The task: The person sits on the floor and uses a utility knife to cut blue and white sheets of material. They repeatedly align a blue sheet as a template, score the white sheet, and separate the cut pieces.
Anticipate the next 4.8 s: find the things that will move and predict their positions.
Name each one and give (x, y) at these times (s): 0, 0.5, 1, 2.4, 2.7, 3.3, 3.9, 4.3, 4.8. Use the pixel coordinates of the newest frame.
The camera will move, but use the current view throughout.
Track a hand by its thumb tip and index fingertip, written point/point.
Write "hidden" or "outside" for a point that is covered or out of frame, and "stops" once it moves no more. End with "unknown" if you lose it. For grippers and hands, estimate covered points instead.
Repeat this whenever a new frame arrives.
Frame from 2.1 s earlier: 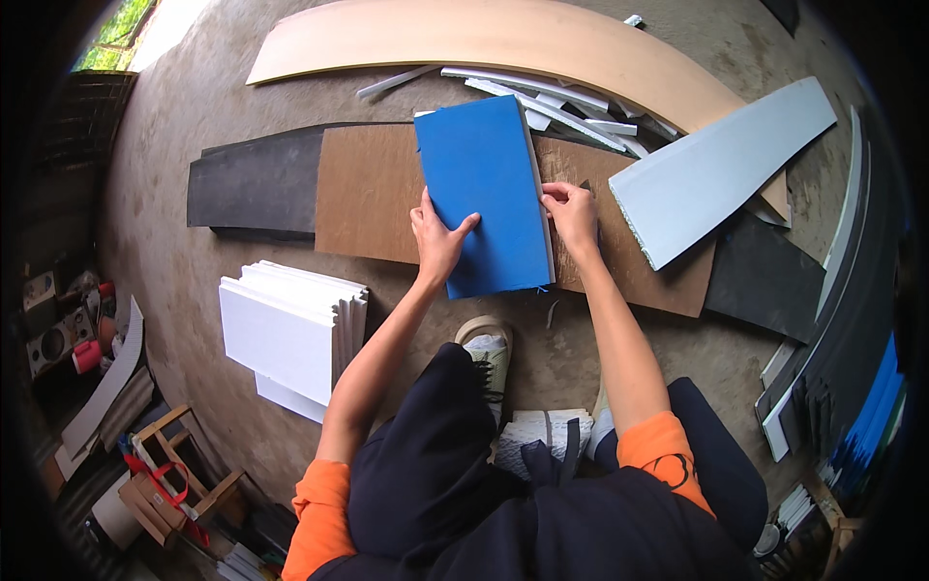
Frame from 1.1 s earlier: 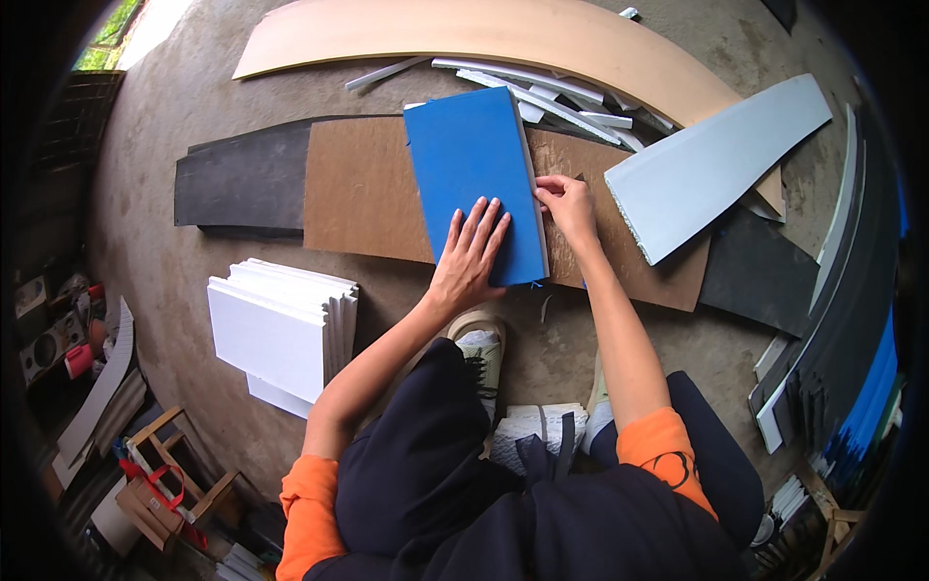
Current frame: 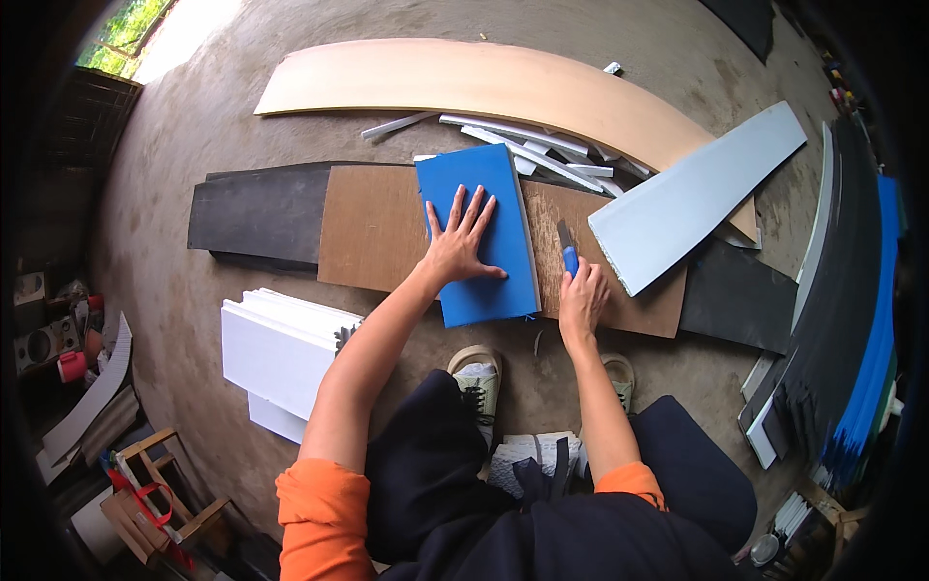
blue utility knife: (568, 253) (550, 261) (534, 202) (531, 170) (522, 171) (551, 319) (516, 167) (537, 307) (543, 188)
right hand: (569, 273)/(583, 257) (546, 278)/(565, 261) (519, 168)/(530, 165) (522, 170)/(533, 167) (514, 167)/(522, 166) (551, 331)/(560, 326) (510, 168)/(518, 166) (533, 312)/(543, 308) (539, 197)/(549, 194)

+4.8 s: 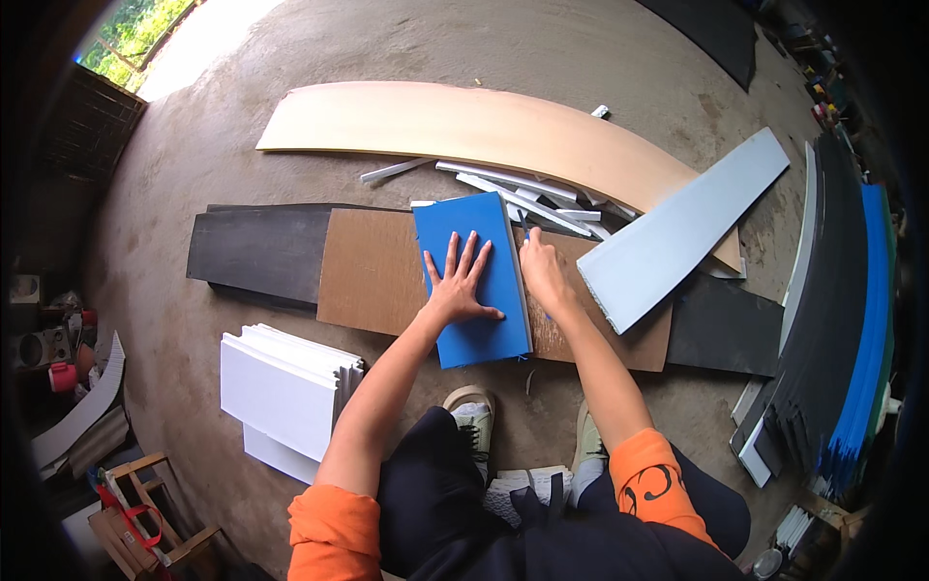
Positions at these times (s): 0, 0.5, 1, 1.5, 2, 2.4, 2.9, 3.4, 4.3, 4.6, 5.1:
blue rectangular template sheet: (472, 280) (472, 280) (472, 280) (472, 280) (462, 277) (396, 309) stops
white rectangular foam piece: hidden hidden hidden (514, 273) (507, 257) (517, 251) (520, 351) (534, 334) (531, 333) (534, 337) (529, 328)
blue utility knife: (528, 235) (513, 241) (545, 417) (538, 279) (542, 275) (610, 273) (635, 332) (637, 310) (595, 323) (593, 309) (587, 336)
left hand: (499, 321)/(487, 244) (499, 322)/(484, 245) (496, 312)/(483, 236) (498, 309)/(477, 242) (504, 266)/(468, 228) (442, 192)/(391, 151) (559, 272)/(539, 257) (584, 291)/(573, 266) (569, 282)/(557, 269) (574, 292)/(557, 281) (553, 284)/(543, 271)
right hand: (525, 244)/(534, 241) (500, 214)/(511, 214) (542, 415)/(550, 413) (519, 285)/(532, 277) (516, 276)/(532, 266) (582, 275)/(599, 268) (637, 327)/(650, 303) (628, 326)/(633, 315) (589, 341)/(602, 336) (588, 329)/(602, 328) (583, 351)/(595, 351)

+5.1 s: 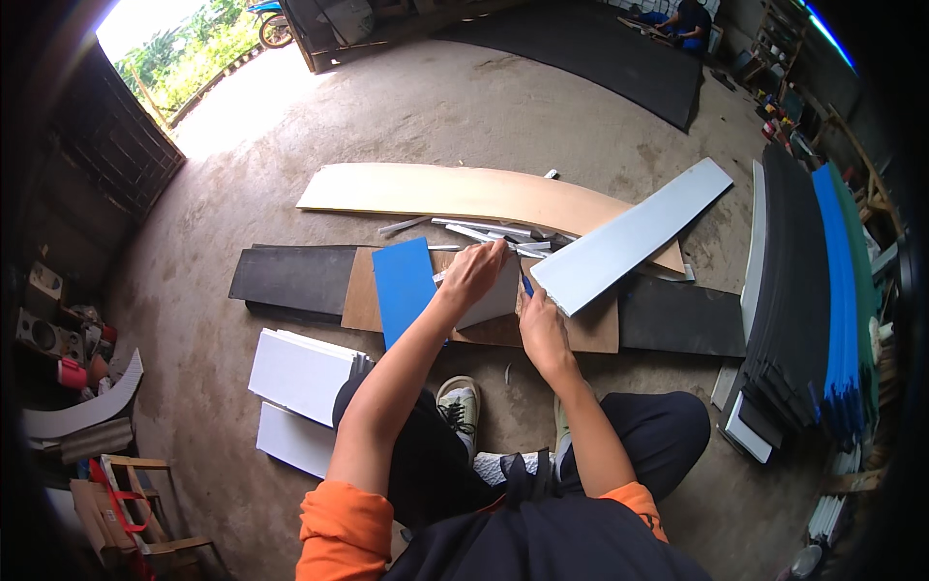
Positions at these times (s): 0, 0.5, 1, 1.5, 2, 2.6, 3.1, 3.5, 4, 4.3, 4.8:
white rectangular foam piece: (492, 293) (494, 295) (496, 295) (497, 296) (493, 300) (496, 294) (488, 298) (492, 299) (492, 300) (489, 298) (462, 287)
blue utility knife: (527, 286) (529, 281) (530, 285) (532, 290) (526, 285) (529, 279) (526, 293) (527, 293) (526, 299) (527, 303) (526, 313)
left hand: (503, 258)/(496, 252) (508, 267)/(499, 256) (505, 271)/(502, 257) (506, 267)/(504, 257) (512, 271)/(504, 250) (531, 259)/(524, 252) (521, 265)/(513, 255) (522, 268)/(516, 263) (529, 272)/(519, 267) (512, 270)/(511, 259) (522, 274)/(514, 268)

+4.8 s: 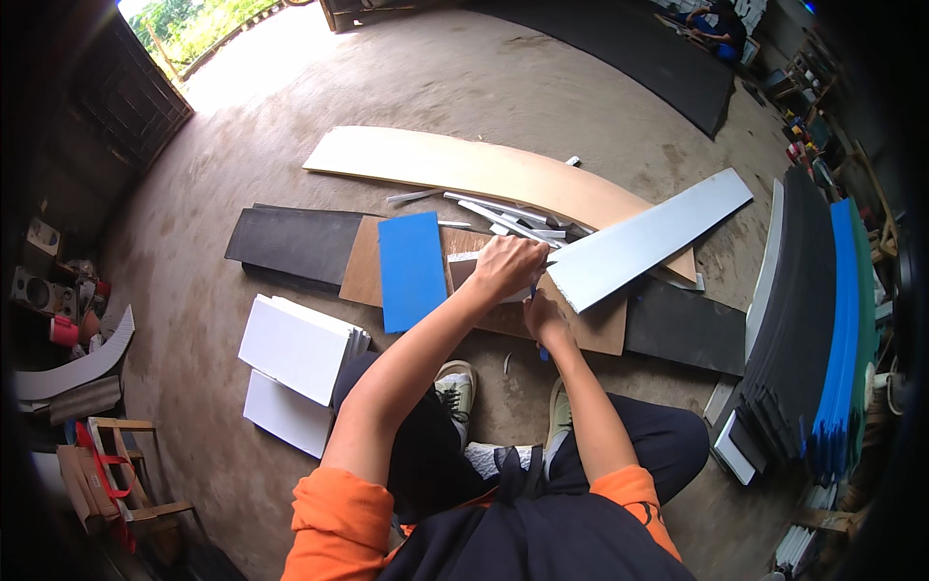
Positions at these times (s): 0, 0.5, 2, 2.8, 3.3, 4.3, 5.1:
white rectangular foam piece: (472, 273) (473, 278) (462, 267) (509, 260) (531, 241) (570, 253) (433, 197)
blue utility knife: (534, 305) (536, 315) (526, 353) (606, 301) (673, 243) (703, 255) (593, 220)
thin white foam strip: hidden hidden hidden hidden (540, 180) (653, 162) (573, 200)
left hand: (537, 266)/(529, 259) (544, 270)/(536, 265) (534, 247)/(525, 243) (517, 207)/(507, 201) (465, 173)/(454, 176) (523, 216)/(520, 203) (408, 231)/(391, 218)
right hand: (529, 298)/(540, 300) (529, 309)/(536, 316) (513, 323)/(523, 324) (596, 297)/(601, 303) (635, 247)/(650, 241) (678, 233)/(688, 240) (580, 219)/(593, 218)

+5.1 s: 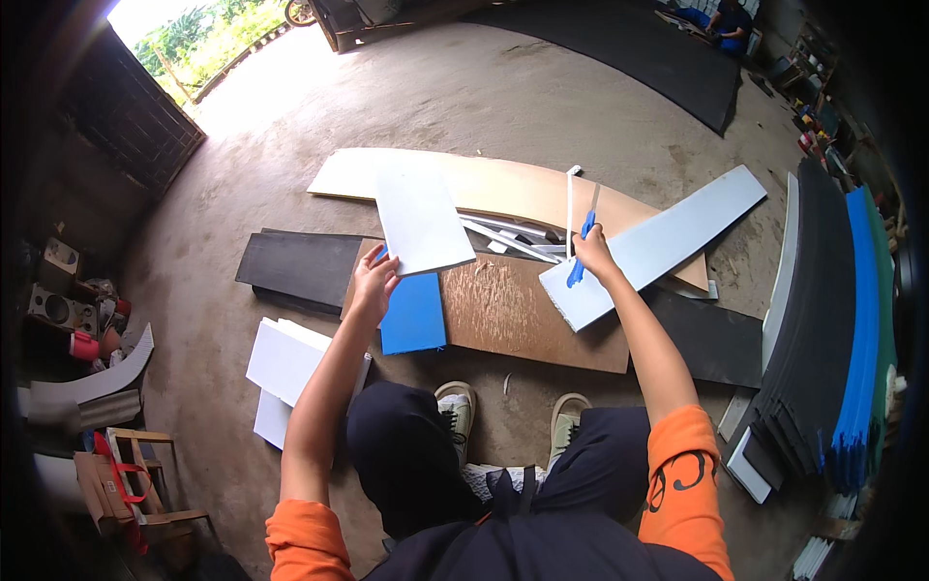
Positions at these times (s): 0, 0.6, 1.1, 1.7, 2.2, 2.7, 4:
white rectangular foam piece: (422, 221) (403, 259) (231, 387) (300, 426) (284, 435) stops
blue utility knife: (585, 235) (488, 307) (488, 307) (488, 307) (488, 307) (488, 307) (672, 299)
long white foam sheet: (656, 244) (656, 244) (656, 244) (656, 244) (656, 244) (656, 244) (635, 254)
thin white foam strip: (569, 214) (544, 212) stops
left hand: (395, 258)/(381, 245) (402, 316)/(390, 302) (269, 443)/(256, 439) (322, 461)/(313, 461) (264, 459)/(253, 461) (381, 350)/(372, 336) (545, 283)/(547, 281)
right hand: (574, 234)/(589, 232) (467, 273)/(470, 269) (289, 399)/(289, 391) (345, 429)/(337, 414) (321, 374)/(321, 372) (534, 286)/(533, 285) (663, 313)/(664, 315)

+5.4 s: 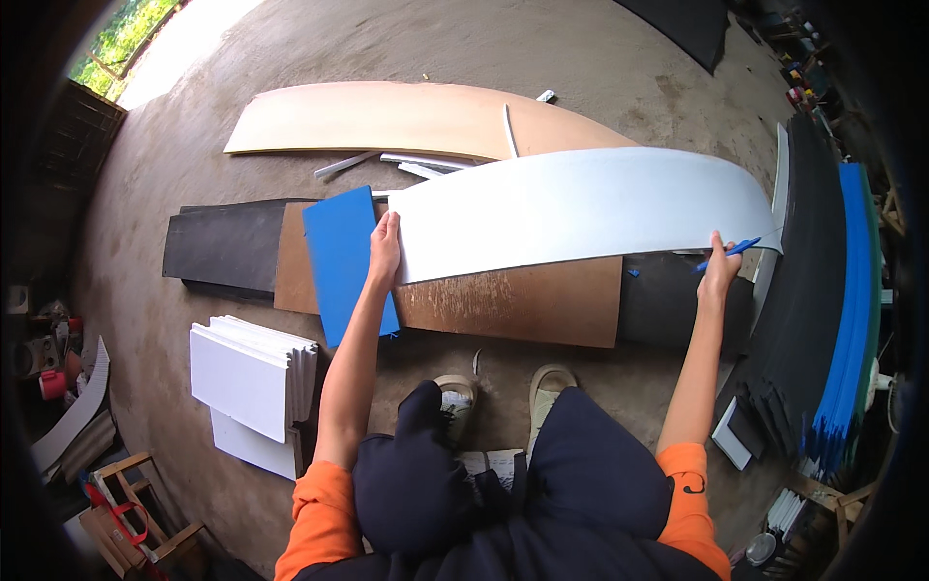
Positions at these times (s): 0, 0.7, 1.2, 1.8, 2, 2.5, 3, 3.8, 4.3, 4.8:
blue rectangular template sheet: (345, 264) (346, 272) (371, 215) (461, 252) (461, 252) (438, 273) (431, 295) (425, 281) (434, 279) (432, 277)
blue utility knife: (733, 250) (526, 227) (579, 234) (654, 257) (657, 271) (662, 297) (618, 251) (593, 264) stops
long white foam sheet: (581, 206) (545, 238) (555, 238) (584, 236) (588, 238) (583, 260) (566, 274) (582, 260) stops
left hand: (391, 215)/(403, 213) (341, 281)/(309, 279) (326, 185)/(328, 179) (464, 220)/(451, 205) (469, 224)/(456, 204) (445, 240)/(434, 226) (417, 258)/(403, 241) (363, 305)/(348, 285) (355, 303)/(354, 283) (359, 300)/(354, 278)
right hand: (712, 236)/(718, 245) (521, 261)/(540, 240) (563, 239)/(571, 240) (636, 251)/(642, 259) (650, 253)/(655, 263) (645, 283)/(655, 289) (610, 270)/(631, 271) (508, 269)/(517, 237) (500, 272)/(518, 233) (497, 273)/(518, 233)

